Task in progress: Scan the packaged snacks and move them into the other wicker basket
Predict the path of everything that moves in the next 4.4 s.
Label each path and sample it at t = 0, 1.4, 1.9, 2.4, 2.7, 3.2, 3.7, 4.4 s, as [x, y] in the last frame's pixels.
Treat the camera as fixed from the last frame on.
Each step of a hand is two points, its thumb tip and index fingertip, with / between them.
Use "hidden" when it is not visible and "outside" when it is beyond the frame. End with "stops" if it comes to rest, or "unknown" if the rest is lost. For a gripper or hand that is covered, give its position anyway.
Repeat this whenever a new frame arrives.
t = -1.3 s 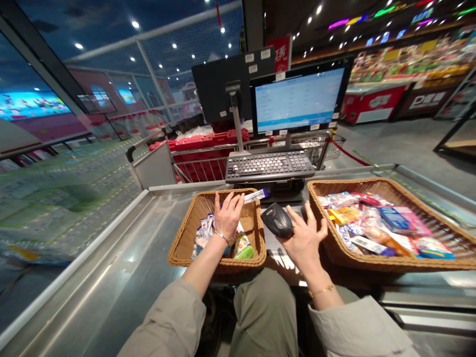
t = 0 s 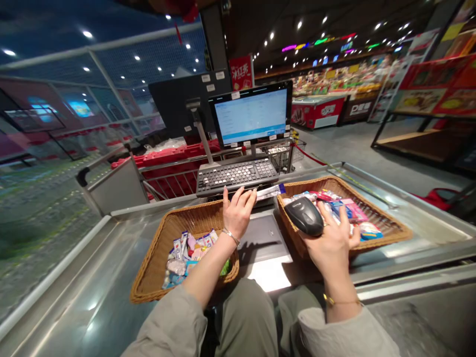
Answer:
black barcode scanner: [304, 216] [347, 220] [300, 217] [253, 217] [250, 225] [253, 227] stops
long white and blue snack stick packet: [269, 192] [312, 207] stops
small bright blue snack packet: [193, 267] [193, 267] [193, 267] [193, 267] [193, 267] [193, 267] [196, 257] [193, 252]
left hand: [252, 202]/[257, 191] [293, 222]/[288, 198] [236, 231]/[231, 210] [202, 259]/[202, 236] [201, 278]/[209, 252] [201, 276]/[209, 259] [202, 264]/[203, 254] [198, 255]/[202, 244]
right hand: [301, 224]/[308, 214] [333, 226]/[350, 215] [292, 225]/[304, 208] [253, 228]/[257, 219] [250, 235]/[253, 227] [253, 237]/[255, 229] [255, 237]/[257, 231] [257, 237]/[259, 231]

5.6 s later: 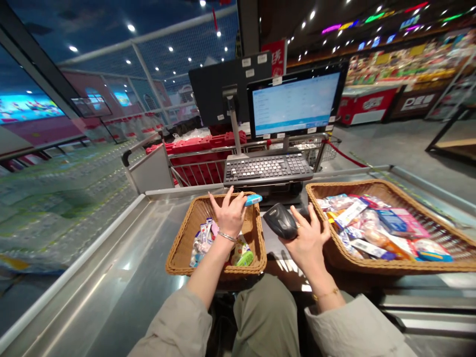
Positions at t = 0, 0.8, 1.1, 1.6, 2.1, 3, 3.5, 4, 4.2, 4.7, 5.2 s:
black barcode scanner: [280, 221] [279, 223] [279, 224] [283, 224] [311, 222] [386, 226] [413, 230] [382, 223] [361, 218] [308, 211] [294, 213]
small bright blue snack packet: [253, 199] [253, 201] [253, 202] [255, 202] [272, 200] [328, 197] [327, 195] [326, 202] stops
left hand: [246, 205]/[249, 199] [246, 207]/[249, 202] [246, 207]/[249, 202] [248, 206]/[250, 201] [264, 205]/[266, 199] [314, 198]/[320, 193] [324, 197]/[330, 182] [311, 214]/[306, 191] [289, 222]/[284, 198] [236, 226]/[233, 207] [218, 240]/[219, 223]
right hand: [282, 230]/[284, 226] [279, 231]/[281, 225] [279, 232]/[280, 225] [287, 232]/[287, 226] [310, 231]/[313, 224] [379, 232]/[399, 219] [397, 233]/[422, 222] [371, 230]/[387, 219] [350, 224]/[366, 210] [303, 221]/[311, 208] [291, 223]/[295, 212]

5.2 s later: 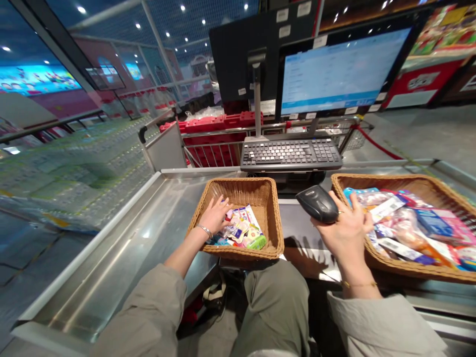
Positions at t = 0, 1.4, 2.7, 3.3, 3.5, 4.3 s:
black barcode scanner: [318, 203] [322, 207] [325, 208] [323, 209] [322, 209] [327, 209]
small silvery white snack packet: hidden [233, 223] [233, 215] [246, 199] [258, 192] [298, 187]
left hand: [231, 222]/[234, 206] [223, 221]/[229, 218] [226, 215]/[229, 214] [236, 203]/[239, 196] [246, 198]/[248, 189] [280, 193]/[282, 183]
right hand: [314, 213]/[319, 202] [321, 218]/[323, 210] [324, 218]/[327, 208] [321, 219]/[323, 213] [321, 219]/[324, 214] [327, 219]/[329, 212]

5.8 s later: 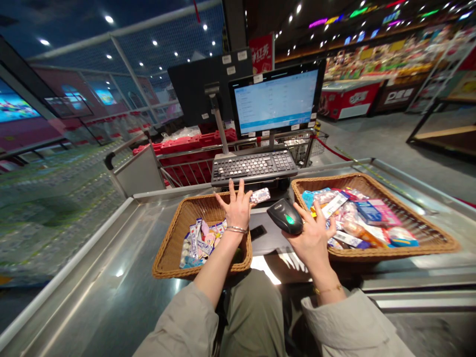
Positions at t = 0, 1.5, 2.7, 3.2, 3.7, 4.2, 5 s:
black barcode scanner: [285, 216] [371, 209] [415, 219] [360, 209] [296, 203] [284, 205] [286, 207]
small silvery white snack packet: [260, 195] [312, 191] [338, 199] stops
left hand: [253, 202]/[253, 192] [294, 199]/[297, 188] [329, 203]/[322, 181] [292, 219]/[282, 193] [229, 222]/[224, 204] [224, 242]/[222, 225] [228, 238]/[227, 229]
right hand: [286, 225]/[288, 219] [358, 216]/[386, 201] [397, 222]/[418, 216] [347, 214]/[366, 204] [288, 211]/[300, 197] [279, 213]/[286, 202] [281, 215]/[287, 205]

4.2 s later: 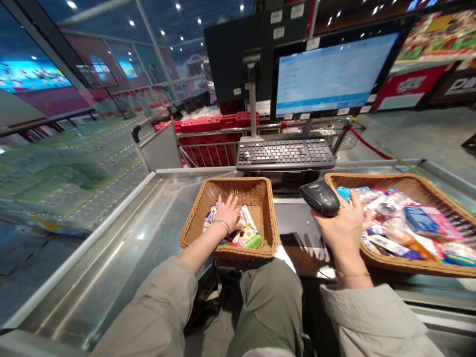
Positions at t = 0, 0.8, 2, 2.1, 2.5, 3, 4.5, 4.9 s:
black barcode scanner: [320, 197] [321, 200] [322, 202] [321, 202] [317, 202] [311, 204] [312, 206] [315, 205]
small white and yellow snack packet: hidden [245, 218] [240, 211] [242, 207] [256, 192] [274, 187] [284, 182] [285, 182]
left hand: [244, 225]/[242, 209] [248, 223]/[247, 214] [236, 212]/[241, 208] [238, 208]/[243, 203] [248, 200]/[248, 187] [266, 195]/[265, 181] [277, 191]/[274, 177] [278, 190]/[276, 176]
right hand: [314, 206]/[322, 195] [315, 208]/[322, 198] [318, 210]/[324, 200] [318, 210]/[324, 199] [315, 211]/[318, 210] [312, 213]/[315, 213] stops

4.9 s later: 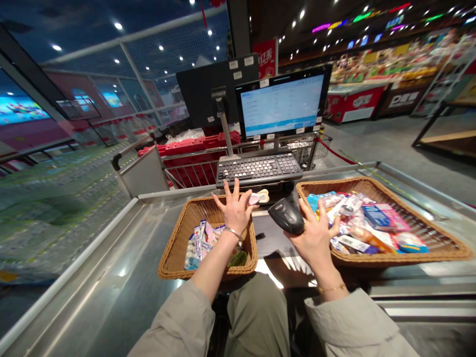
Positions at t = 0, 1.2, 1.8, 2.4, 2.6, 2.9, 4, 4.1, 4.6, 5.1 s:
black barcode scanner: [286, 215] [376, 217] [425, 223] [427, 225] [400, 219] [366, 212] [287, 207] stops
small white and yellow snack packet: [260, 196] [309, 198] [339, 233] stops
left hand: [255, 205]/[251, 192] [301, 205]/[301, 190] [328, 210]/[334, 195] [330, 219]/[334, 198] [312, 217]/[312, 198] [286, 218]/[285, 201] [224, 232]/[227, 221] [225, 236]/[228, 225] [226, 246]/[225, 240] [225, 244]/[223, 242]
right hand: [287, 225]/[289, 222] [362, 223]/[392, 206] [407, 226]/[437, 215] [405, 228]/[439, 220] [382, 224]/[412, 212] [353, 219]/[377, 204] [283, 215]/[291, 204] [283, 216]/[290, 205] [283, 217]/[289, 208] [285, 218]/[290, 210]

